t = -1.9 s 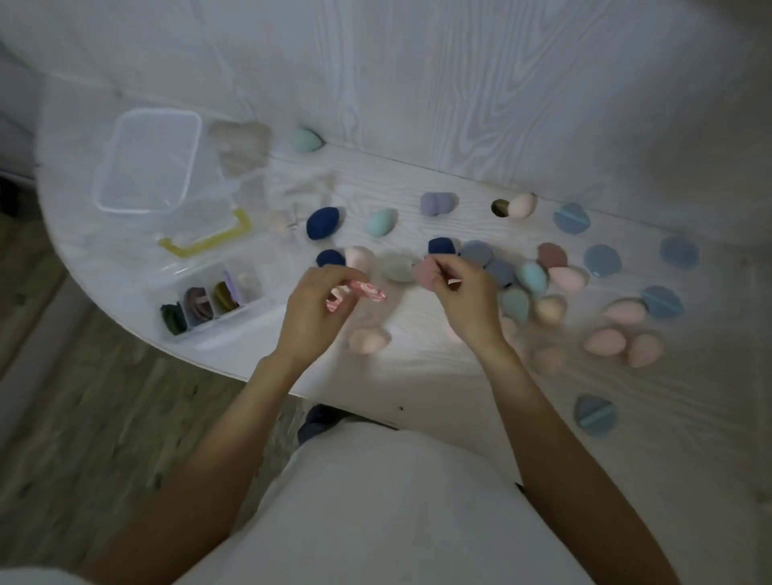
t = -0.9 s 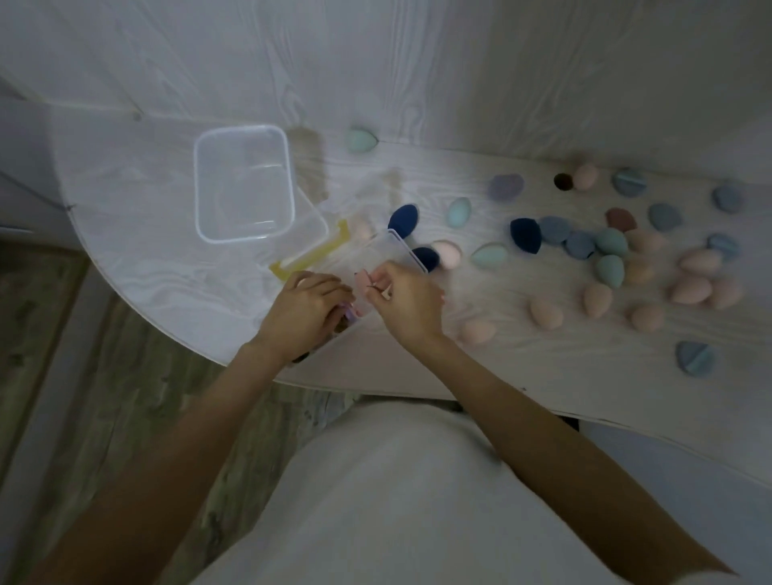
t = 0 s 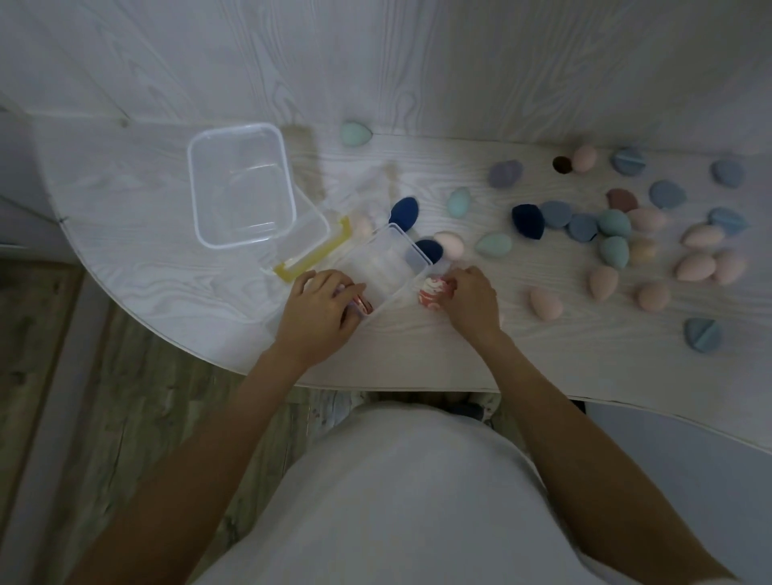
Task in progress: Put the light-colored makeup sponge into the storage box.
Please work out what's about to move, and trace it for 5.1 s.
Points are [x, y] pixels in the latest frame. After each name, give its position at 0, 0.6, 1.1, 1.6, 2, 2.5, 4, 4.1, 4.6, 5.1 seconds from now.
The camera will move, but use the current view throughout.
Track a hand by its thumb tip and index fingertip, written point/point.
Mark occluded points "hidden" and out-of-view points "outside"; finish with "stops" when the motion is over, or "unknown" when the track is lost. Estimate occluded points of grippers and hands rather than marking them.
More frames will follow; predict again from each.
red and white patterned puff: [434, 292] [360, 287] [354, 299] [365, 295] stops
dusty pink powder puff: [621, 199] [621, 199] [621, 199] [621, 199] [621, 199] [624, 199] [341, 270] [351, 267] [360, 262] [333, 275]
blue powder puff: [666, 193] [666, 193] [666, 193] [666, 193] [666, 193] [666, 193] [431, 271] [421, 267] [409, 258] [372, 278]
left hand: [354, 305]/[354, 293] [352, 302]/[346, 297] [341, 307]/[341, 298] [360, 297]/[359, 289] [580, 250]/[584, 244] [633, 192]/[624, 177] [334, 274]/[344, 264] [342, 272]/[348, 263] [352, 257]/[361, 250] [322, 275]/[327, 265]
right hand: [437, 291]/[446, 279] [363, 297]/[375, 295] [369, 303]/[370, 307] [388, 278]/[387, 284] [634, 300]/[622, 295] [722, 220]/[712, 207] [443, 270]/[439, 255] [431, 266]/[428, 251] [418, 256]/[418, 245] [376, 263]/[377, 271]

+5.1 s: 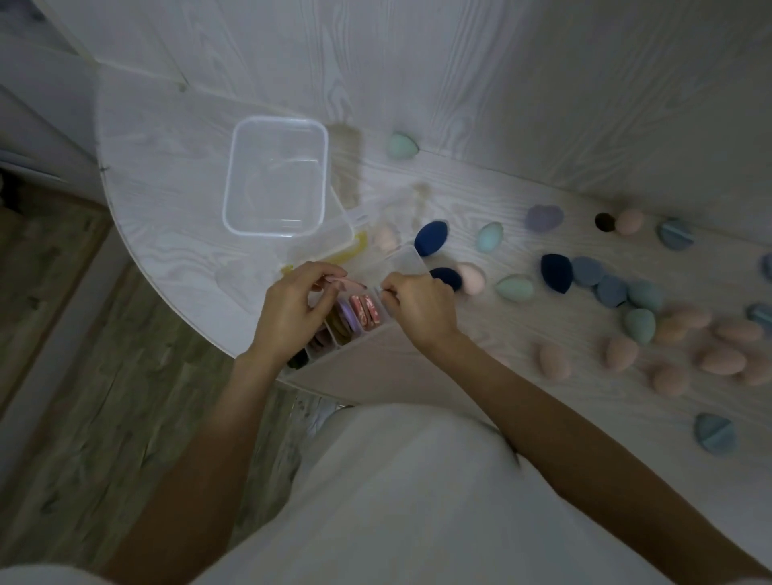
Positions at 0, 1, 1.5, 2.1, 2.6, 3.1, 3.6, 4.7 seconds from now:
dusty pink powder puff: [346, 285] [410, 275] [371, 301] [371, 311] [374, 310] [378, 309] stops
blue powder puff: [586, 271] [586, 271] [586, 271] [586, 271] [586, 271] [586, 271] [590, 275] [390, 296]
blue powder puff: [610, 291] [610, 291] [610, 291] [610, 291] [610, 291] [610, 291] [608, 285] [465, 306]
left hand: [335, 283]/[342, 274] [359, 313]/[367, 308] [364, 329]/[359, 314] [364, 327]/[351, 305] [377, 314]/[375, 300] [596, 281]/[603, 264] [574, 275]/[566, 268] [381, 288]/[390, 291]
right hand: [392, 281]/[392, 289] [420, 284]/[422, 275] [374, 300]/[385, 308] [369, 310]/[366, 304] [410, 309]/[397, 293] [641, 326]/[635, 311] [617, 277]/[618, 275] [473, 305]/[472, 292]

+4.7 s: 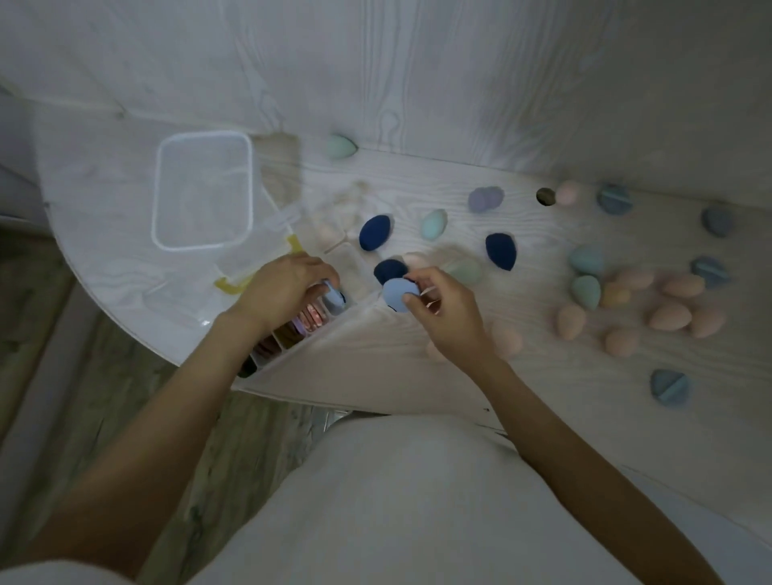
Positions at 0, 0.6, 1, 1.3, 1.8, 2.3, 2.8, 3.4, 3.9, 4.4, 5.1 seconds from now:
blue powder puff: [399, 293] [375, 273] [333, 280] [329, 289] [330, 296] [327, 294] [321, 297] [344, 296] stops
blue powder puff with ribbon: [669, 386] [669, 386] [669, 386] [669, 386] [669, 386] [669, 386] [669, 386] [669, 386] [663, 381] [715, 377] [580, 318]
blue powder puff with ribbon: [709, 270] [709, 270] [709, 270] [709, 270] [709, 270] [709, 270] [709, 270] [709, 270] [709, 270] [717, 281] [521, 288]
left hand: [323, 287]/[332, 288] [326, 294]/[327, 297] [321, 304]/[321, 297] [320, 298]/[317, 293] [318, 290]/[325, 288] [336, 299]/[324, 279] [331, 297]/[323, 276] [574, 301]/[577, 299] [701, 273]/[703, 266] [708, 274]/[702, 260] [510, 283]/[511, 276]
right hand: [407, 292]/[406, 279] [388, 275]/[382, 265] [335, 280]/[344, 277] [343, 292]/[346, 290] [343, 297]/[347, 300] [347, 295]/[347, 296] [339, 299]/[327, 295] [639, 365]/[635, 347] [655, 385]/[682, 374] [723, 373]/[727, 370] [586, 314]/[594, 312]

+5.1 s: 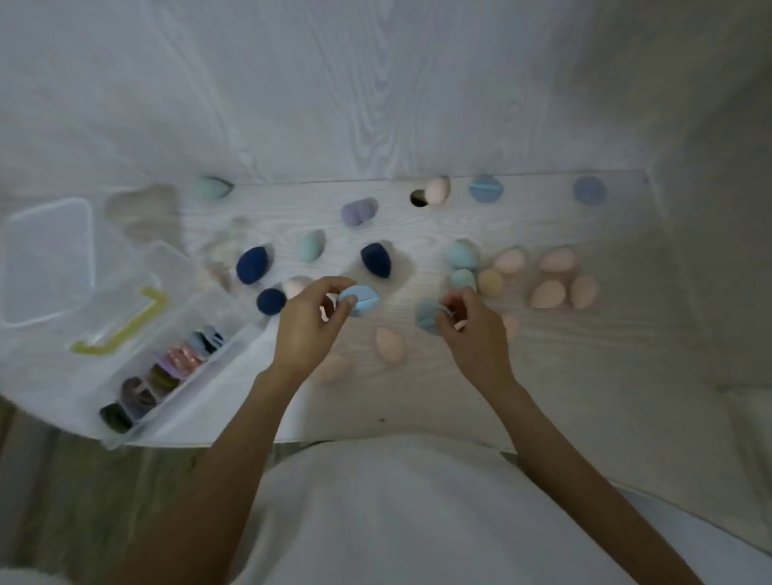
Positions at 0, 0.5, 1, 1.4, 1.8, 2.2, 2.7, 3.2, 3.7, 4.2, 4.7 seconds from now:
blue powder puff with ribbon: [432, 316] [267, 321] [235, 306] [207, 304] [226, 317] stops
blue powder puff with ribbon: [358, 299] [168, 321] [216, 326] hidden hidden hidden [218, 327] stops
blue powder puff with ribbon: [485, 188] [485, 188] [485, 188] [485, 188] [485, 188] [485, 188] [485, 188] [488, 190] [506, 218] [425, 266] [200, 312]
blue powder puff: [589, 189] [589, 189] [589, 189] [589, 189] [589, 189] [589, 189] [589, 189] [589, 189] [584, 202] [502, 272] [317, 304]
left hand: [352, 296]/[353, 289] [161, 321]/[170, 310] [207, 324]/[222, 320] [203, 333]/[213, 330] [206, 329]/[214, 323] [191, 321]/[213, 313] [400, 249]/[410, 245] [476, 200]/[483, 175] [494, 218]/[499, 208] [421, 272]/[429, 258] [186, 315]/[196, 305]
right hand: [436, 311]/[442, 308] [270, 317]/[272, 314] [240, 307]/[248, 304] [213, 310]/[216, 308] [230, 326]/[232, 325] [234, 324]/[234, 318] [487, 312]/[482, 301] [600, 209]/[602, 189] [589, 205]/[580, 201] [500, 275]/[508, 264] [319, 304]/[312, 287]

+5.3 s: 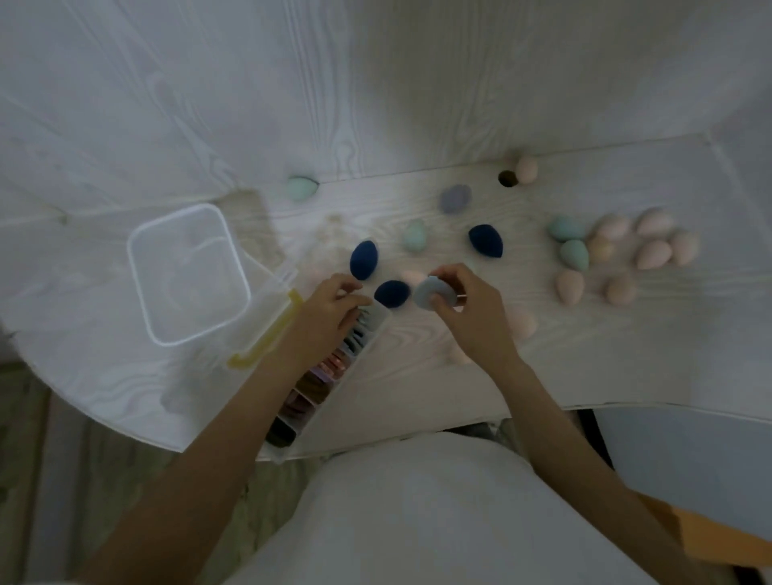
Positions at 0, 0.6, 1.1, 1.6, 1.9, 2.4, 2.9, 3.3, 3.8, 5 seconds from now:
blue powder puff: [434, 294] [394, 296] [396, 296] [385, 294] [381, 295] [390, 288] [385, 291] [382, 290] [359, 311] [361, 310]
left hand: [351, 313]/[364, 302] [350, 312]/[354, 307] [364, 315]/[367, 320] [348, 309]/[346, 308] [350, 309]/[364, 301] [354, 306]/[356, 305] [344, 323]/[355, 315] [351, 320]/[356, 313] [353, 323]/[347, 322] [273, 309]/[279, 288]
right hand: [431, 293]/[431, 280] [395, 296]/[396, 284] [397, 298]/[398, 286] [388, 298]/[395, 290] [385, 299]/[393, 292] [393, 290]/[403, 283] [387, 293]/[397, 284] [387, 291]/[395, 283] [373, 316]/[377, 315] [346, 254]/[336, 235]

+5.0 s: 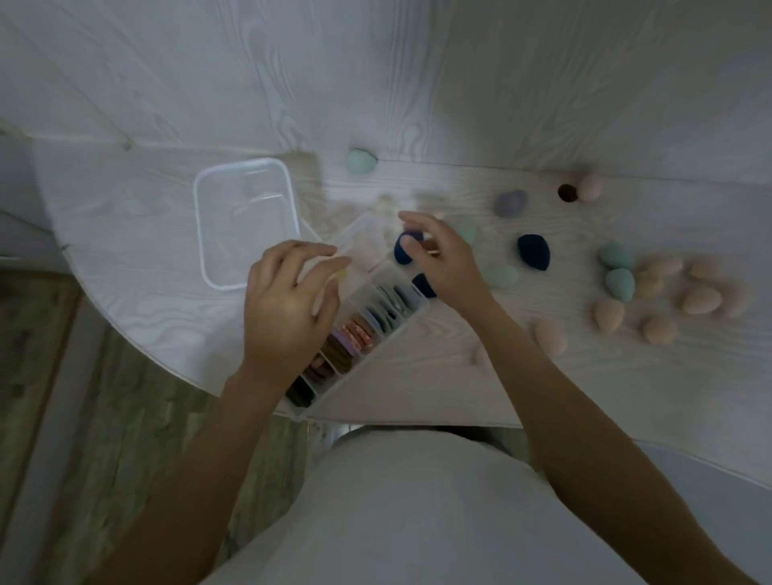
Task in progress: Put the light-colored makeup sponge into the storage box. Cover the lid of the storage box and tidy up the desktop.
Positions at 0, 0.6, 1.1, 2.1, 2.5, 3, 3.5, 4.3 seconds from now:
clear storage box with yellow handle: [338, 323] [350, 332] [345, 335] [315, 300] stops
large clear plastic container: [251, 228] [251, 228] [251, 228] [244, 195] [276, 193] [400, 362] [410, 395] [401, 375]
clear lid with white rim: [247, 222] [247, 222] [247, 222] [236, 187] [269, 181] [401, 360] [409, 393] [398, 371]
left hand: [330, 274]/[339, 255] [368, 360]/[346, 330] [367, 358]/[330, 317] [229, 256]/[182, 245] [231, 238]/[206, 221] [348, 395]/[348, 372] [420, 438]/[369, 406] [341, 415]/[346, 389]
right hand: [406, 236]/[399, 215] [435, 323]/[420, 305] [404, 357]/[385, 308] [255, 179]/[289, 149] [314, 192]/[333, 154] [450, 371]/[469, 367] [452, 401]/[465, 395] [486, 380]/[455, 356]

